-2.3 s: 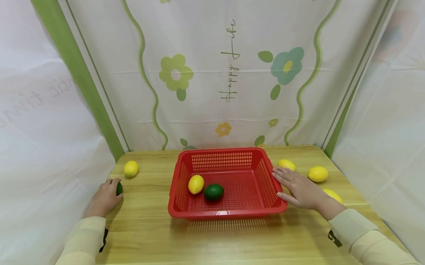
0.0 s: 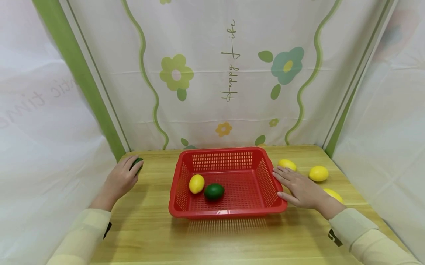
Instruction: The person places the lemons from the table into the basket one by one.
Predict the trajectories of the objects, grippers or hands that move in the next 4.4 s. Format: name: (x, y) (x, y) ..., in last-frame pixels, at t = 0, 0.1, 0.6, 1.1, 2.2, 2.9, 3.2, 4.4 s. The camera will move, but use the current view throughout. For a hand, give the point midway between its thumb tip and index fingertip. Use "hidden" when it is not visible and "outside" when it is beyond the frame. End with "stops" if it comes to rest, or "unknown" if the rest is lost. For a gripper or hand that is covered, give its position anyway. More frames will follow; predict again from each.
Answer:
dark green lemon: (136, 164) (137, 164) (144, 160) (156, 157) (187, 153) (201, 155) (204, 157) (208, 164)
left hand: (137, 167) (138, 166) (145, 163) (158, 160) (189, 158) (204, 160) (207, 162) (212, 171)

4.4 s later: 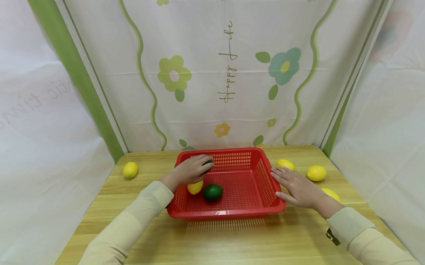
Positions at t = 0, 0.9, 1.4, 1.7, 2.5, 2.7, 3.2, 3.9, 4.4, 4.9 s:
dark green lemon: (207, 164) (210, 171) (216, 181) stops
left hand: (210, 171) (207, 170) (205, 169) (202, 167) (184, 159) (177, 157) (155, 158) (137, 164) (134, 167) (134, 167)

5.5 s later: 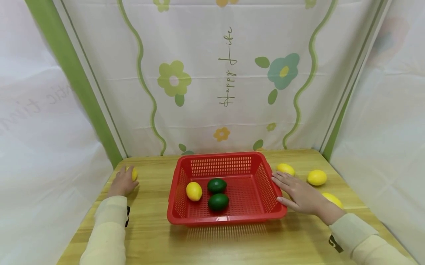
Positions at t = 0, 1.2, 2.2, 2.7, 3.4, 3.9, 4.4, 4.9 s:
yellow lemon: (131, 174) (133, 174) (133, 170) (129, 165) (131, 160) (134, 157) (138, 154) (146, 152)
left hand: (133, 176) (132, 175) (134, 172) (128, 170) (130, 165) (134, 164) (139, 161) (146, 160)

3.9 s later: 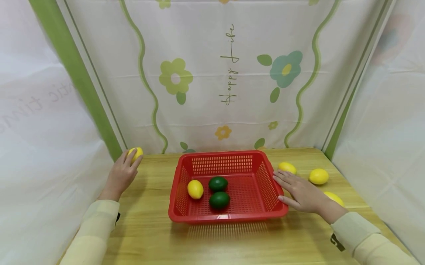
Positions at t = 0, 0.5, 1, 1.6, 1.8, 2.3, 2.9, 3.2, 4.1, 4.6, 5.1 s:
yellow lemon: (135, 155) (140, 152) (147, 151) (159, 149) (163, 149) (175, 151) (188, 155) (193, 157) (204, 161) (203, 163) (203, 166)
left hand: (135, 162) (140, 159) (147, 158) (158, 157) (163, 157) (176, 160) (187, 163) (192, 164) (204, 170) (204, 172) (203, 174)

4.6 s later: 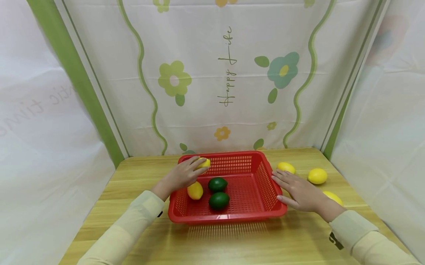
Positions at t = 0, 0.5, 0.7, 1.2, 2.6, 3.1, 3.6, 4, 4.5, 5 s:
yellow lemon: (203, 164) (202, 167) (202, 171) (205, 179) stops
left hand: (203, 173) (202, 175) (201, 175) (201, 174) (185, 179) (181, 184) (176, 190) stops

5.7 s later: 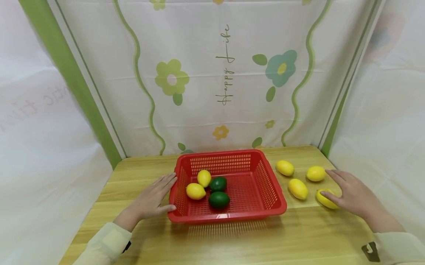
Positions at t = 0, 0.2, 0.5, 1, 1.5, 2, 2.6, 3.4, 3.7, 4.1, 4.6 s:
yellow lemon: (327, 199) (327, 199) (327, 199) (327, 197) (326, 197) (326, 197) (326, 197) (325, 193) (324, 187) (323, 180) (321, 174)
right hand: (326, 184) (327, 188) (327, 191) (323, 195) (323, 196) (323, 198) (324, 198) (324, 194) (322, 188) (323, 181) (324, 176)

